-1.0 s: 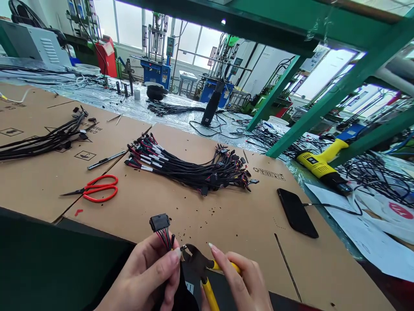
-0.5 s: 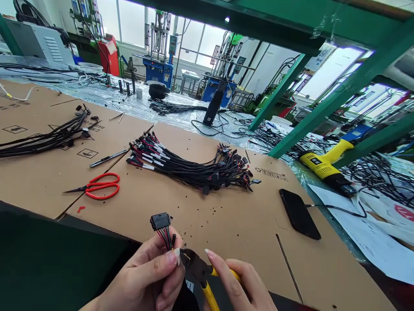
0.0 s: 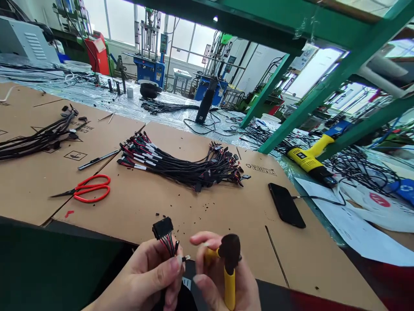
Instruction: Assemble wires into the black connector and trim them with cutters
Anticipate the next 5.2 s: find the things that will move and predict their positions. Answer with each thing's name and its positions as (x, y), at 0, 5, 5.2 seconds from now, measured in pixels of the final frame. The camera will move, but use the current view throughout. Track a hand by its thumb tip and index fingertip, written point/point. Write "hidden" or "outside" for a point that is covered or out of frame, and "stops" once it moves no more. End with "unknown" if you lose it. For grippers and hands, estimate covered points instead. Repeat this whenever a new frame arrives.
yellow-handled cutters: (226, 266) (239, 250) (230, 252)
wire harness with black connector: (168, 241) (184, 232) (190, 238)
left hand: (183, 254)/(181, 260) (181, 246)/(179, 259) (185, 259)/(190, 268)
right hand: (201, 271)/(204, 250) (228, 258)/(228, 230) (212, 261)/(209, 241)

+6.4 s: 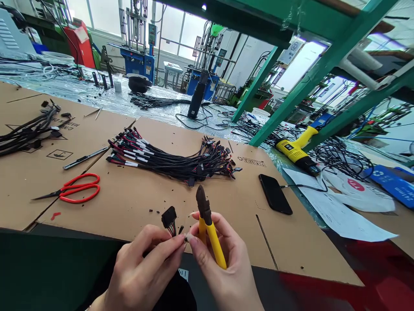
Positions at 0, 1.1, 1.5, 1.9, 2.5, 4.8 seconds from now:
yellow-handled cutters: (208, 226) (205, 226) (200, 226) (204, 227) (226, 239) hidden
wire harness with black connector: (173, 230) (179, 226) (186, 244) (187, 245) (187, 230) (174, 219)
left hand: (174, 242)/(182, 239) (184, 248)/(186, 246) (190, 249)/(190, 253) (190, 240)/(184, 243) (181, 232)/(179, 243) (181, 224)/(175, 245)
right hand: (190, 231)/(191, 219) (187, 231)/(188, 221) (186, 232)/(187, 217) (192, 233)/(194, 212) (215, 231)/(215, 214) unknown

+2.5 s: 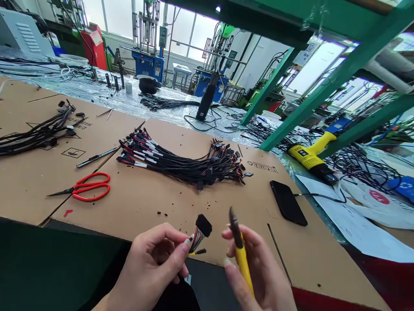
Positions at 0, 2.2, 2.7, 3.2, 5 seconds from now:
yellow-handled cutters: (240, 251) hidden hidden (247, 246) hidden
wire harness with black connector: (197, 238) (186, 226) (187, 227) (197, 231) (183, 223)
left hand: (192, 240)/(189, 251) (194, 234)/(185, 254) (187, 239)/(188, 254) (186, 252)/(199, 251) (182, 245)/(192, 244)

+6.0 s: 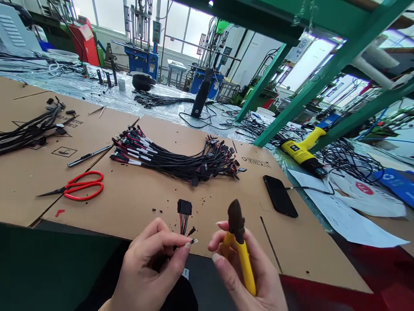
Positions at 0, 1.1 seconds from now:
wire harness with black connector: (184, 222) (186, 235)
left hand: (183, 244)/(193, 247) (189, 251)/(194, 265)

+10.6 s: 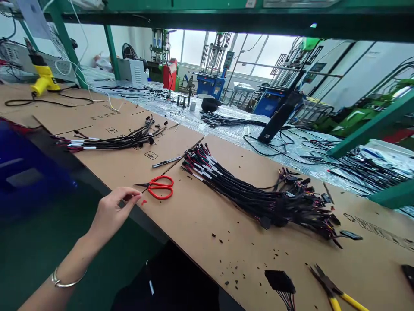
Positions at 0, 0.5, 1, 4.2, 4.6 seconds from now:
left hand: (141, 197)/(140, 197) (154, 214)/(155, 211) outside outside outside

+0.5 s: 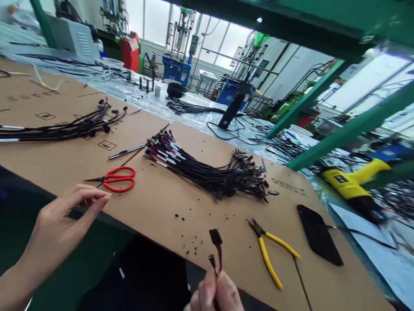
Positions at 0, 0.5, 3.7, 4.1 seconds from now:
wire harness with black connector: hidden (211, 267) (225, 272) (221, 269)
left hand: (112, 203)/(115, 200) (207, 264)/(204, 269) (206, 270)/(216, 277) (207, 270)/(208, 283)

